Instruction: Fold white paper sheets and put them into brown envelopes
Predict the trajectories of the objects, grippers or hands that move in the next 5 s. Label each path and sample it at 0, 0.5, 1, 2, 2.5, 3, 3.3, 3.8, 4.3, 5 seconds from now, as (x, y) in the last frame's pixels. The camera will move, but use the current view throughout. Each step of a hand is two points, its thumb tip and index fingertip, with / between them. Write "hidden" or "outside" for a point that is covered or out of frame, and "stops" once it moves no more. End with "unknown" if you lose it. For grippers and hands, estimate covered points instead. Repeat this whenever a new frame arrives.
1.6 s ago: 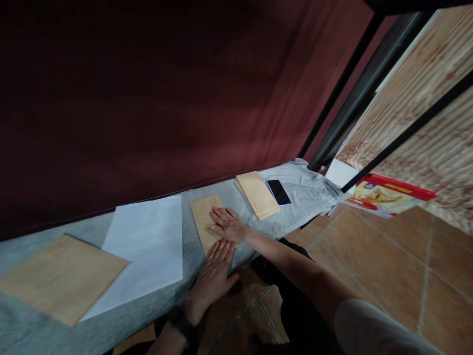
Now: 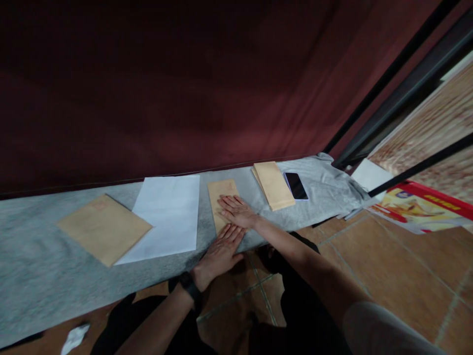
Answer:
left hand: (241, 253)/(247, 232) (244, 256)/(247, 236) (240, 242)/(247, 232) (238, 222)/(239, 209) (233, 224)/(240, 213) (227, 216)/(229, 204) (227, 217)/(229, 205) (234, 228)/(236, 213) (242, 242)/(237, 220) (239, 238)/(238, 222)
right hand: (222, 214)/(218, 202) (228, 220)/(222, 207) (231, 213)/(226, 203) (234, 198)/(231, 189) (234, 204)/(230, 192) (237, 225)/(231, 209) (240, 241)/(232, 224) (244, 247)/(233, 229) (244, 234)/(235, 233) (245, 229)/(235, 217)

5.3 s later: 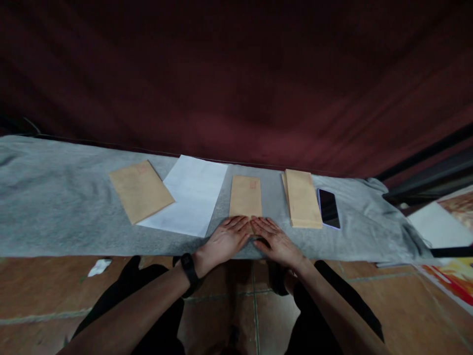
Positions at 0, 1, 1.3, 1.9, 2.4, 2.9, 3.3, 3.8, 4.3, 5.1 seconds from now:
left hand: (248, 235)/(253, 226) (253, 208)/(259, 200) (250, 213)/(256, 207) (248, 225)/(255, 212) (250, 227)/(253, 212) (248, 235)/(255, 237) (254, 251)/(259, 232) (256, 257)/(261, 231) (253, 251)/(255, 240) (248, 250)/(252, 240)
right hand: (255, 243)/(249, 223) (251, 235)/(245, 232) (251, 231)/(247, 231) (251, 229)/(249, 230) (258, 222)/(252, 211) (254, 207)/(250, 194) (246, 192)/(244, 179) (239, 197)/(237, 186) (237, 226)/(232, 212) (244, 230)/(238, 221)

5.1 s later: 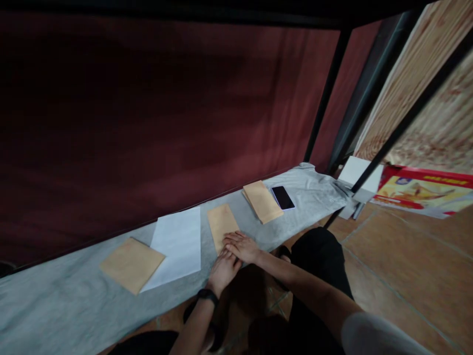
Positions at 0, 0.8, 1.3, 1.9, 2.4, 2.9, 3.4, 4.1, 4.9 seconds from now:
left hand: (239, 261)/(240, 252) (239, 262)/(241, 251) (240, 264)/(240, 252) (239, 262)/(239, 247) (239, 261)/(239, 247) (233, 263)/(234, 250) (225, 263)/(226, 253) (241, 229)/(239, 220) (228, 233)/(225, 223)
right hand: (228, 248)/(222, 244) (228, 247)/(222, 245) (229, 249)/(222, 245) (227, 221)/(224, 214) (227, 230)/(225, 219) (235, 259)/(231, 244) (235, 266)/(232, 248) (236, 265)/(233, 252) (236, 262)/(230, 248)

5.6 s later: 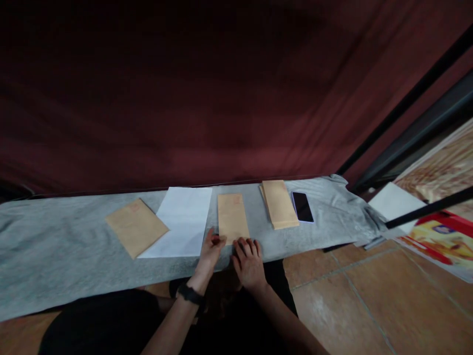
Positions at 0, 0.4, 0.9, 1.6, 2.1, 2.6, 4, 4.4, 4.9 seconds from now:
left hand: (226, 239)/(219, 229) (236, 238)/(237, 233) (234, 240)/(228, 228) (238, 223)/(238, 211) (245, 212)/(245, 201) (245, 224)/(247, 212) (245, 267)/(250, 243) stops
right hand: (234, 257)/(234, 242) (244, 240)/(240, 231) (241, 241)/(241, 247) (239, 256)/(237, 239) (240, 254)/(237, 238) (243, 253)/(239, 240) (240, 220)/(238, 209) (238, 217)/(239, 205) (241, 230)/(239, 217)

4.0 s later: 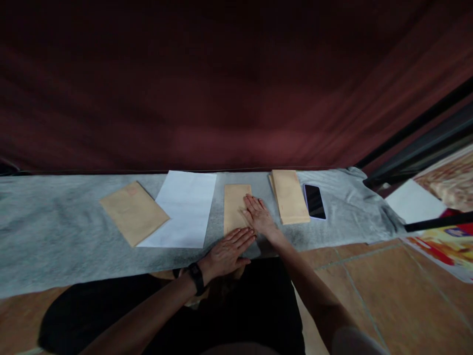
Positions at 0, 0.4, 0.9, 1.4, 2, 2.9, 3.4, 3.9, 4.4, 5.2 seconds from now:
left hand: (250, 262)/(256, 238) (250, 262)/(255, 240) (251, 262)/(255, 241) (249, 262)/(252, 241) (243, 260)/(250, 241) (241, 258)/(247, 242) (240, 259)/(248, 241) (240, 260)/(247, 243) (240, 259)/(247, 242) (240, 259)/(244, 245)
right hand: (246, 212)/(244, 199) (244, 208)/(245, 195) (247, 223)/(245, 209) (247, 233)/(246, 218) (248, 249)/(248, 230) (245, 239)/(246, 221) (242, 205)/(247, 193) (241, 199)/(247, 188) (237, 208)/(244, 194) (236, 235)/(238, 216)

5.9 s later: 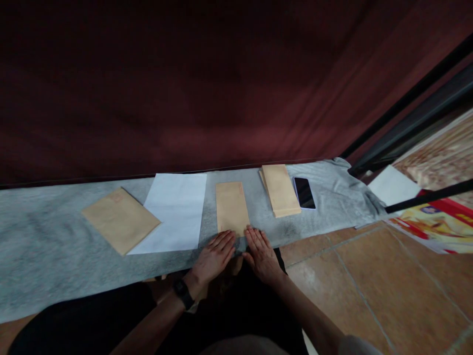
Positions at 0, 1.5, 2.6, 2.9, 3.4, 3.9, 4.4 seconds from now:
left hand: (232, 250)/(238, 239) (236, 227)/(236, 212) (249, 258)/(253, 235) (249, 258)/(252, 235) (248, 258)/(250, 239) (247, 259)/(246, 244) (244, 254)/(247, 231)
right hand: (243, 255)/(245, 232) (247, 248)/(245, 231) (230, 198)/(226, 188) (229, 200)/(228, 188) (230, 223)/(225, 209) (233, 236)/(225, 226) (239, 202)/(237, 191)

